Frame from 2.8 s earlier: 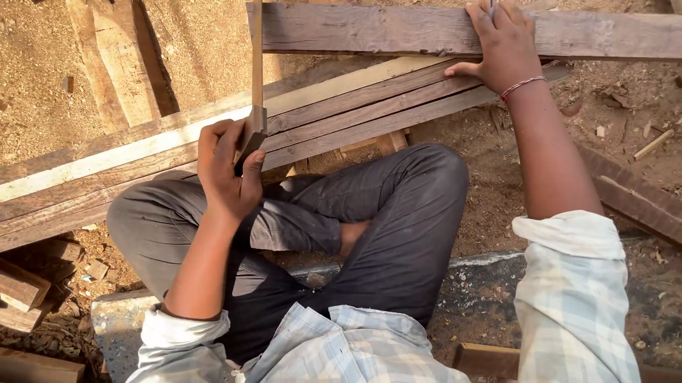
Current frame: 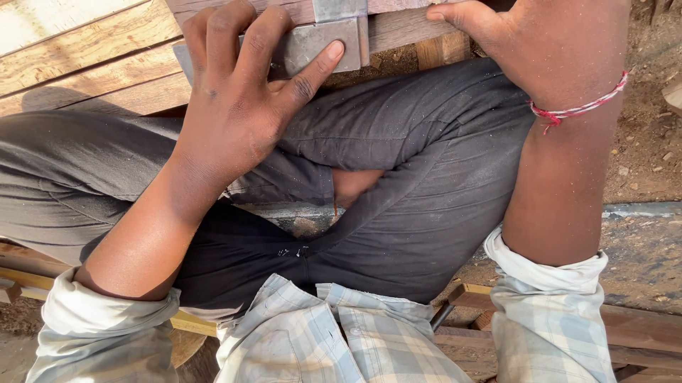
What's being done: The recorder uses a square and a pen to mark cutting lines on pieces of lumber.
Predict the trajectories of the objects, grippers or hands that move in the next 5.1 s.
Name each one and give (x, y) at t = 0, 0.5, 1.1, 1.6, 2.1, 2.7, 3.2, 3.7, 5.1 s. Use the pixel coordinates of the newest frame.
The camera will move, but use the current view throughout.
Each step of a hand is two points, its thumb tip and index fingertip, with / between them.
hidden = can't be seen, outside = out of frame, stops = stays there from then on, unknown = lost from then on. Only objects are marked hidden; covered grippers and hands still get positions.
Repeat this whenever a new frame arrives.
metal try square: (340, 13) (321, 21) (376, 80) (383, 51) (386, 6) outside outside outside outside
blue ballpoint pen: hidden hidden outside (563, 32) (460, 29) (439, 102) outside outside outside
grey-brown wooden plank: (400, 5) outside outside outside outside stops
left hand: (294, 88)/(338, 52) (293, 88)/(337, 60) (310, 104)/(357, 77) (310, 116)/(356, 82) (314, 113)/(365, 77) (312, 114)/(364, 80) (338, 100)/(385, 65) (347, 86)/(385, 49) (352, 81)/(390, 32)

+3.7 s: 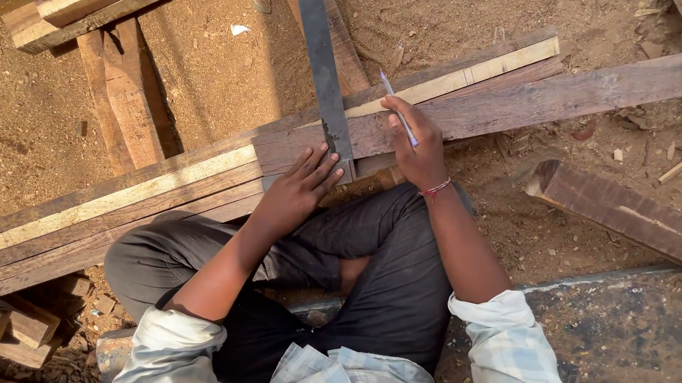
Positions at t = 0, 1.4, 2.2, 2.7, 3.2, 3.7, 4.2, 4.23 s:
metal try square: (334, 119) (335, 114) (337, 117) (311, 115) (205, 126) (200, 139) stops
blue ballpoint pen: (399, 109) (403, 94) (368, 143) (403, 159) (421, 130) (470, 129) (551, 183) (552, 183)
grey-brown wooden plank: (501, 107) (501, 107) (501, 107) (501, 107) (501, 107) (515, 114) (531, 127) (532, 127)
left hand: (321, 193)/(341, 169) (322, 188)/(341, 160) (324, 189)/(342, 163) (294, 189)/(312, 156) (222, 181)/(223, 145) (303, 190)/(277, 124) (292, 231)/(267, 182) (294, 236)/(271, 192)
right hand: (390, 117)/(387, 99) (396, 101)/(392, 81) (365, 145)/(360, 133) (391, 161)/(389, 145) (409, 134)/(407, 117) (463, 130)/(461, 105) (519, 144)/(569, 153) (525, 150)/(570, 153)

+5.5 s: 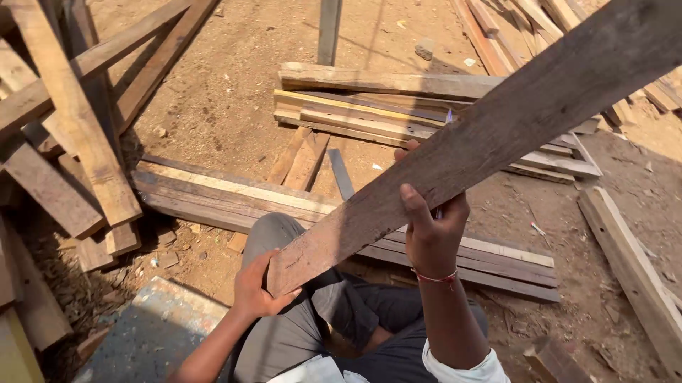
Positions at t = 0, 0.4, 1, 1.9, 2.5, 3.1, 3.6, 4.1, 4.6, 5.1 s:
metal try square: (344, 186) (344, 186) (344, 186) (342, 153) (319, 121) (339, 119) (354, 126) (373, 131) (377, 132) (385, 129)
blue ballpoint pen: (448, 122) (263, 216) (371, 221) (384, 154) (404, 159) (424, 163) (373, 173) (501, 187) (545, 220) (542, 221)
grey-brown wooden plank: (490, 133) (125, 137) (62, 165) (62, 165) (62, 165) (62, 165) (62, 165) hidden hidden hidden
orange-brown wooden plank: (325, 200) (325, 200) (325, 200) (325, 200) (364, 177) (382, 178) (313, 176) (326, 167) (324, 163) (326, 152)
left hand: (297, 290)/(279, 250) (188, 246)/(148, 247) (161, 212)/(116, 201) (340, 187)/(330, 173) (328, 150)/(316, 154) (342, 162)/(324, 148) (351, 169)/(334, 153) (356, 170)/(345, 152) (354, 176)/(346, 157) (359, 175)/(350, 155)
right hand: (414, 192)/(435, 158) (254, 248)/(248, 222) (347, 231)/(354, 207) (367, 166)/(376, 153) (360, 177)/(376, 177) (399, 195)/(414, 179) (351, 195)/(365, 172) (446, 216)/(485, 179) (543, 252)/(537, 219) (549, 254)/(532, 229)

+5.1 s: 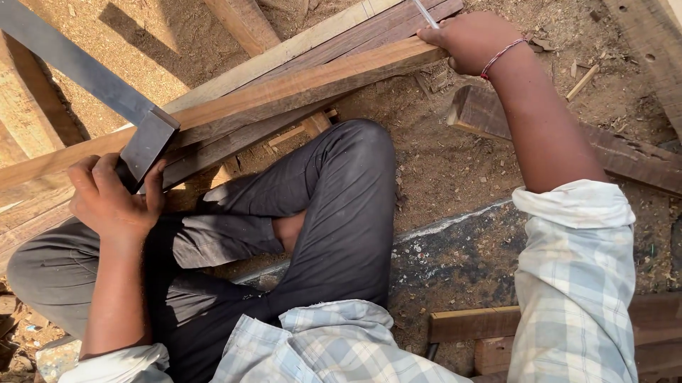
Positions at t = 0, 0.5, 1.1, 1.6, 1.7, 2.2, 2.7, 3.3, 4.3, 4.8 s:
metal try square: (112, 87) (280, 84) (331, 82) (325, 76) (324, 73) (330, 76) (333, 73) (330, 76) (334, 76) (336, 77)
blue ballpoint pen: (428, 16) (408, 36) (413, 52) (398, 49) (393, 39) (392, 46) (392, 45) (410, 56) (418, 83) (410, 58)
orange-brown wooden plank: (128, 141) (180, 140) (193, 132) stops
left hand: (160, 172)/(119, 164) (277, 152)/(251, 126) (314, 141)/(316, 112) (296, 143)/(327, 114) (293, 144)/(329, 116) (306, 144)/(336, 115) (308, 145)/(337, 114) (312, 145)/(335, 116) (315, 144)/(336, 117) (312, 146)/(340, 114)
right hand: (458, 56)/(423, 37) (424, 77)/(402, 48) (417, 67)/(405, 49) (410, 63)/(393, 44) (408, 67)/(390, 44) (396, 74)/(386, 50) (399, 77)/(384, 51) (392, 73)/(394, 40) (415, 88)/(400, 84) (403, 60)/(397, 42)

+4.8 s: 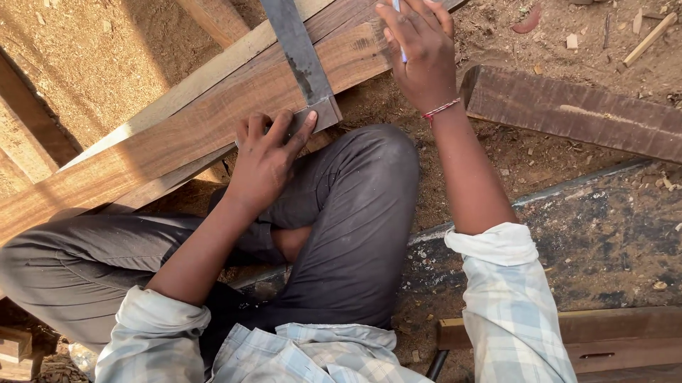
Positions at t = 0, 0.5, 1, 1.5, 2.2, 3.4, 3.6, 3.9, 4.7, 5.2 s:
metal try square: (306, 66) (310, 65) (313, 63) (312, 64) (314, 64) (55, 134) outside outside (46, 164) (39, 145)
blue ballpoint pen: (400, 27) (400, 39) (403, 44) (400, 43) (354, 67) (186, 115) (176, 111) outside outside (180, 59)
orange-brown wooden plank: (170, 138) (170, 138) (170, 138) (170, 138) (170, 138) (148, 165) (158, 165) (353, 37) outside (347, 11)
left hand: (291, 153)/(316, 115) (291, 146)/(320, 114) (287, 151)/(319, 112) (290, 146)/(321, 112) (299, 147)/(323, 111) (82, 203)/(96, 172) (12, 215)/(42, 180) outside/(20, 184) (65, 212)/(57, 178) (99, 217)/(43, 187)
right hand: (390, 31)/(379, 7) (392, 29)/(378, 2) (393, 29)/(383, 7) (392, 28)/(379, 5) (354, 69)/(347, 56) (209, 175)/(178, 107) (233, 170)/(182, 117) (401, 64)/outside (324, 84)/outside (245, 143)/(202, 67)

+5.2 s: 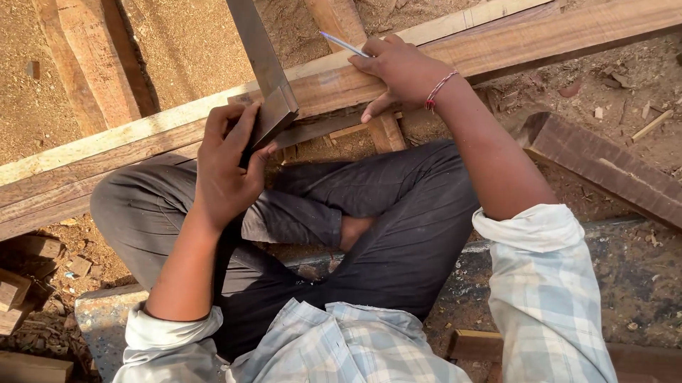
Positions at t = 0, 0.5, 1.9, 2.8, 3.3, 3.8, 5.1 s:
metal try square: (269, 69) (275, 76) (319, 97) (317, 98) (318, 100) stops
blue ballpoint pen: (346, 46) (349, 51) (362, 62) (359, 95) (391, 124) (412, 109) (383, 103)
orange-brown wooden plank: (490, 51) (480, 55) (456, 71) (449, 75) stops
left hand: (269, 145)/(258, 104) (264, 153)/(265, 108) (298, 159)/(316, 128) (298, 161)/(315, 129) (295, 158)/(317, 129) stops
right hand: (370, 125)/(355, 58) (372, 128)/(357, 66) (359, 127)/(356, 60) (358, 97)/(353, 84) (390, 121)/(381, 118) (414, 105)/(402, 101) (386, 102)/(379, 92)

